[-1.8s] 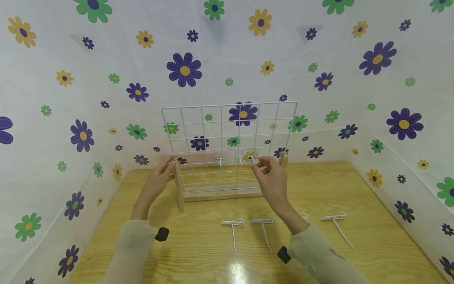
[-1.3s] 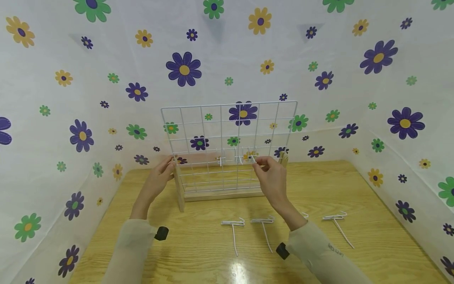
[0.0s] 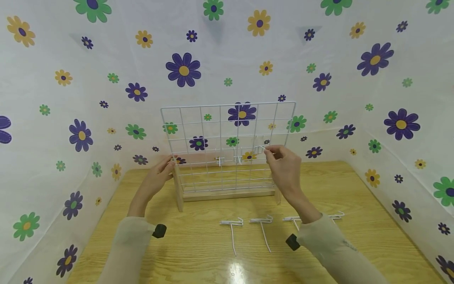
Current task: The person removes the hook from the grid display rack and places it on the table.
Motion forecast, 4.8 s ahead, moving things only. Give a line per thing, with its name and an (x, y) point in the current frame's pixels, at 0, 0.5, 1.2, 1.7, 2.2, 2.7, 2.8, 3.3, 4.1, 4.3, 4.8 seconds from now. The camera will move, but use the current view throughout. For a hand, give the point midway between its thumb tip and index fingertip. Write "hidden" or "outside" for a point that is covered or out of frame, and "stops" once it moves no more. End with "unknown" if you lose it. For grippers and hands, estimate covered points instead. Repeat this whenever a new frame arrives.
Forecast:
short white wire hook: (262, 148) (278, 149) (311, 158) (326, 174) (329, 185) (329, 194) (329, 196) (329, 208) (325, 224) (325, 227) (324, 231)
right hand: (265, 150) (282, 152) (317, 163) (330, 180) (335, 191) (333, 199) (332, 201) (331, 211) (327, 224) (326, 226) (324, 229)

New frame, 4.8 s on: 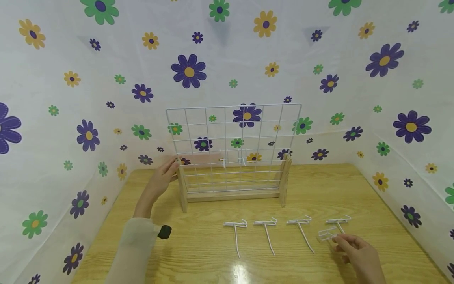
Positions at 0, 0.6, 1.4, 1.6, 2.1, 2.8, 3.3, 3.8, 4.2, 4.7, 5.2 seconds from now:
right hand: (330, 233) (329, 236) (335, 243) (335, 245) (336, 247) (332, 250) (331, 248) (325, 233) (306, 211) (277, 190) (258, 174)

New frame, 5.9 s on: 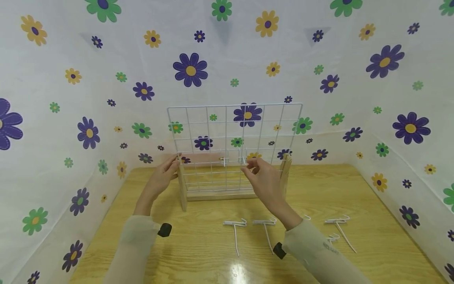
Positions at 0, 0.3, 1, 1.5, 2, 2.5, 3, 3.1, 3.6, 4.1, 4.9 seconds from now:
short white wire hook: (244, 161) (244, 160) (243, 155) (244, 152) (247, 152) (260, 149) (277, 148) (281, 149) (296, 157) (300, 164) (301, 180)
right hand: (245, 166) (244, 163) (246, 156) (246, 154) (251, 155) (264, 152) (281, 155) (286, 156) (302, 164) (307, 172) (306, 188)

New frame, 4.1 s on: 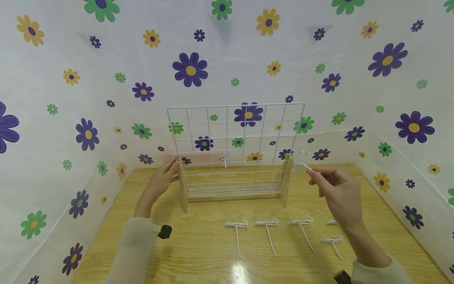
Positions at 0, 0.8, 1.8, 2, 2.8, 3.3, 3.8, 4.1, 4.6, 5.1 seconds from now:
short white wire hook: (302, 164) (303, 181) (297, 205) (296, 209) (294, 222) (292, 229) (290, 234) (290, 235) (292, 238) (293, 241)
right hand: (309, 172) (309, 188) (302, 210) (301, 213) (298, 225) (296, 231) (294, 235) (294, 237) (294, 241) (294, 246)

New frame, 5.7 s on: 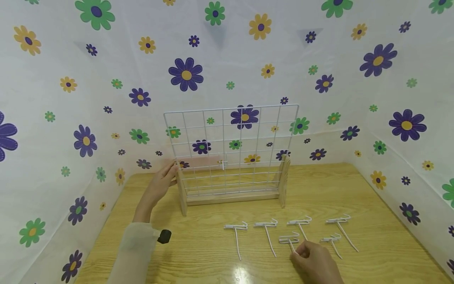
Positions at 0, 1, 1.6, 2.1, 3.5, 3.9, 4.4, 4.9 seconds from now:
right hand: (293, 253) (292, 254) (292, 254) (293, 245) (267, 201) (255, 190) (240, 179) (227, 174)

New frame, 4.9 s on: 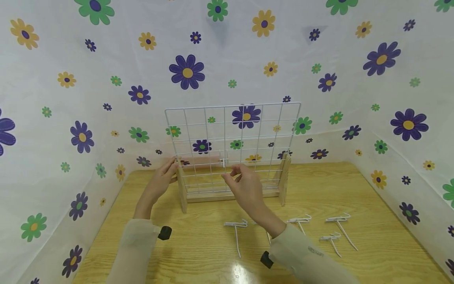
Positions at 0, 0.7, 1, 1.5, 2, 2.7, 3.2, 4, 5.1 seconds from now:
short white wire hook: (224, 162) (224, 162) (224, 161) (225, 160) (223, 157) (233, 157) (241, 160) (253, 167) (267, 185)
right hand: (227, 172) (223, 166) (224, 164) (226, 162) (228, 157) (236, 158) (244, 162) (257, 170) (270, 190)

